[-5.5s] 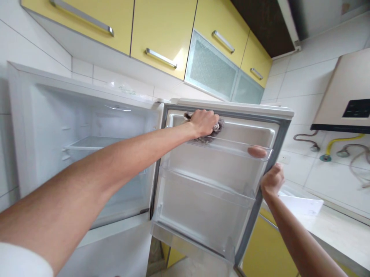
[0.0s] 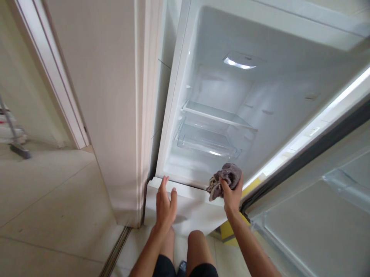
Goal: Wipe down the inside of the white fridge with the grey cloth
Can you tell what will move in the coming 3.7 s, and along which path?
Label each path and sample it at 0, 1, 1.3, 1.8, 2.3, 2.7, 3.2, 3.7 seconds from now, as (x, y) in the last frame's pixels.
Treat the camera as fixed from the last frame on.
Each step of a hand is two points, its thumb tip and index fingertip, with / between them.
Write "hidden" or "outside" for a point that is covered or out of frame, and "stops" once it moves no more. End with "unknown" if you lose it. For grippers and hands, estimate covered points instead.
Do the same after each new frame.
grey patterned cloth: (224, 180) hidden hidden hidden (175, 155) (179, 159) (213, 163) hidden
left hand: (173, 189)/(165, 176) (163, 171)/(153, 170) (159, 174)/(151, 172) (158, 177)/(151, 172) stops

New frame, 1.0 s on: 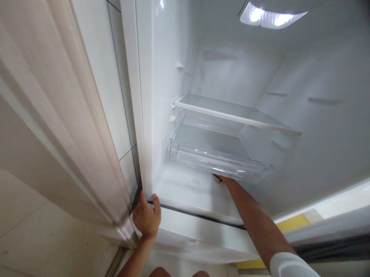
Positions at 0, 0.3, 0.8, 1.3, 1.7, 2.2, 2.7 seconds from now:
grey patterned cloth: hidden hidden hidden (172, 166) (176, 173) (223, 176) hidden
left hand: (153, 194)/(140, 191) (149, 196)/(139, 192) (148, 200)/(139, 193) (147, 202)/(139, 193) (147, 201)/(140, 191) stops

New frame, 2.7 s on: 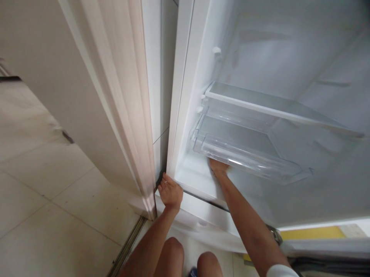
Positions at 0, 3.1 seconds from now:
right hand: (211, 155)/(213, 154) (186, 170)/(189, 158)

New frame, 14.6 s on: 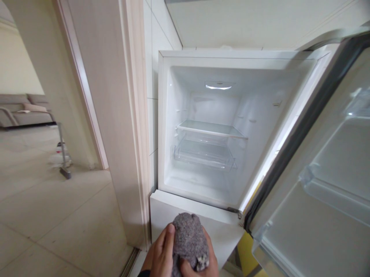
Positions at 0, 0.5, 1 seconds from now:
grey patterned cloth: (189, 242) (182, 223) (168, 203)
left hand: (168, 226)/(172, 225) (188, 241)/(179, 224) (164, 200)/(160, 200)
right hand: (184, 252)/(196, 224) (188, 249)/(188, 225) (188, 240)/(190, 217)

